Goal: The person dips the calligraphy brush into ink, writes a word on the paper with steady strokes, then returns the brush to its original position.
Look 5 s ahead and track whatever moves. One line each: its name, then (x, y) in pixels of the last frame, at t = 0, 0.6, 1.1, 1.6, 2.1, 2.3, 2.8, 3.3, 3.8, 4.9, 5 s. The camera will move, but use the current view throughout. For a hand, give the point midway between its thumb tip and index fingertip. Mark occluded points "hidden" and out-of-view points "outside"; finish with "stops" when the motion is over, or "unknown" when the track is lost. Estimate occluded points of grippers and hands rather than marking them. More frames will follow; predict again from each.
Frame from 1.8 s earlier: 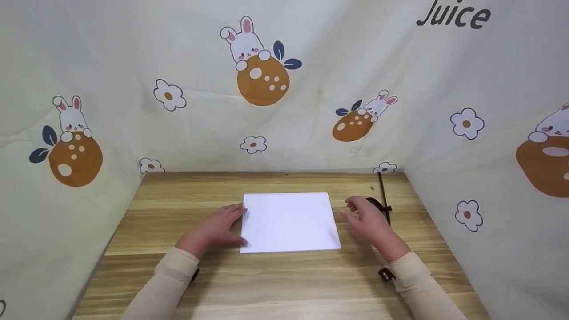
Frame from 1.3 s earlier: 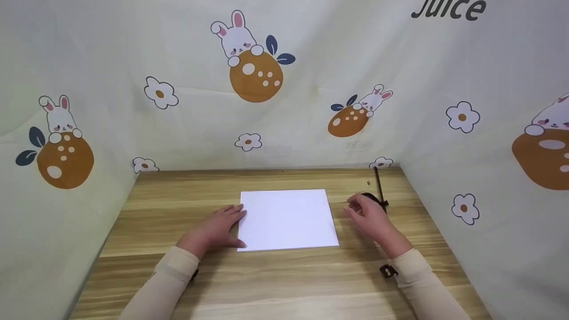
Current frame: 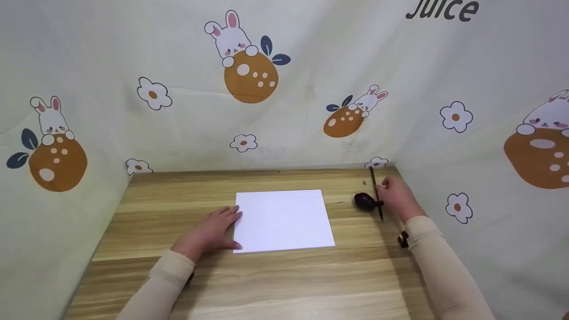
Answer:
dark calligraphy brush: (377, 193) (376, 193) (376, 193) (378, 189) (381, 177) (382, 171) (387, 168) (384, 170) (386, 171) stops
right hand: (375, 189) (373, 191) (377, 197) (378, 196) (375, 182) (375, 179) (377, 177) (374, 182) (375, 181) (380, 177) (380, 176)

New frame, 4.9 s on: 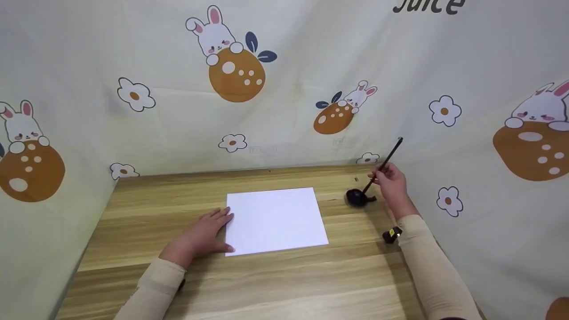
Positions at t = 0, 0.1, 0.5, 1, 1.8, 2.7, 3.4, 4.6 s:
dark calligraphy brush: (381, 167) (382, 167) (380, 165) (382, 164) (386, 158) (293, 168) (253, 175) (244, 181)
right hand: (372, 173) (372, 172) (371, 171) (373, 168) (376, 162) (285, 175) (245, 182) (237, 188)

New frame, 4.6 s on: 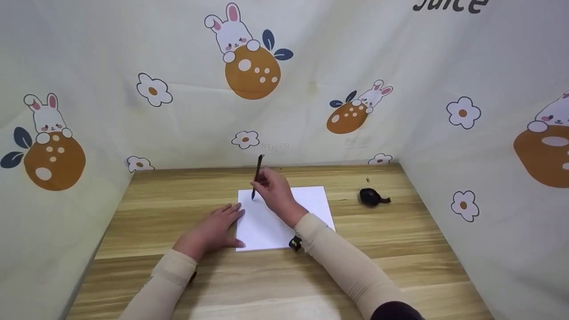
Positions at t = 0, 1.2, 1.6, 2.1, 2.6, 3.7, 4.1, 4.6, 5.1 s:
dark calligraphy brush: (256, 178) (253, 189) (253, 192) (252, 198) (252, 203) (260, 192) (264, 181) stops
right hand: (249, 184) (247, 195) (247, 199) (246, 206) (246, 212) (251, 201) (255, 189) stops

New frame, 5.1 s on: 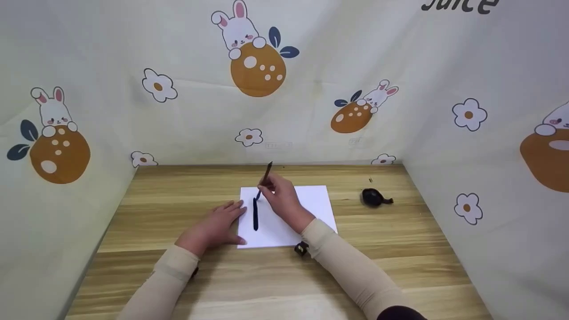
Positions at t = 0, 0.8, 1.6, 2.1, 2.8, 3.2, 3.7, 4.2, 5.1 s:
dark calligraphy brush: (264, 181) (264, 189) (266, 195) (267, 198) (267, 201) (269, 198) (269, 193) (268, 191) (268, 188)
right hand: (255, 188) (257, 196) (258, 204) (259, 207) (260, 211) (261, 210) (261, 206) (261, 202) (261, 197)

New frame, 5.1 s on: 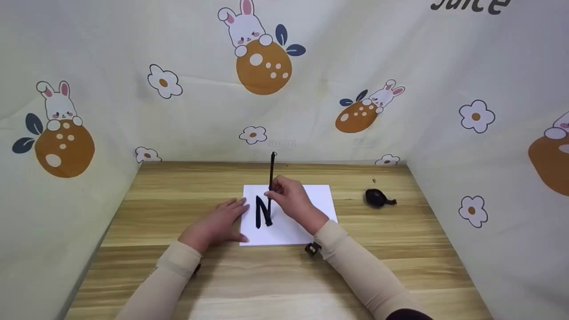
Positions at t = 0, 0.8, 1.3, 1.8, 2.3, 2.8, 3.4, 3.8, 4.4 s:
dark calligraphy brush: (271, 186) (270, 182) (270, 179) (268, 175) (269, 172) (271, 171) (271, 171) (275, 167) (280, 171)
right hand: (264, 195) (263, 192) (263, 188) (263, 184) (263, 181) (265, 178) (265, 176) (268, 174) (272, 178)

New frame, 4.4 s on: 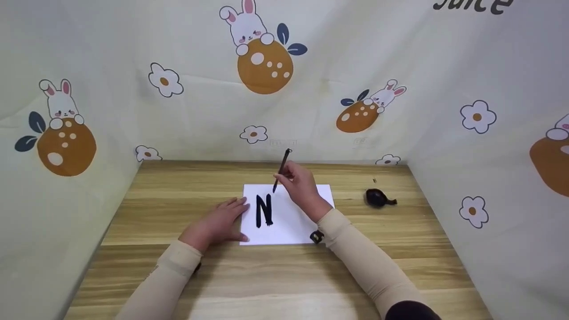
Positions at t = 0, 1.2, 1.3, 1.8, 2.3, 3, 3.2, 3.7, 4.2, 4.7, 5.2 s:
dark calligraphy brush: (281, 171) (281, 177) (281, 178) (281, 179) (282, 182) (284, 186) (284, 188) (286, 192) (286, 194) (288, 195) (294, 189)
right hand: (273, 177) (273, 184) (273, 185) (274, 186) (275, 190) (276, 195) (277, 197) (279, 202) (281, 205) (281, 207) (285, 199)

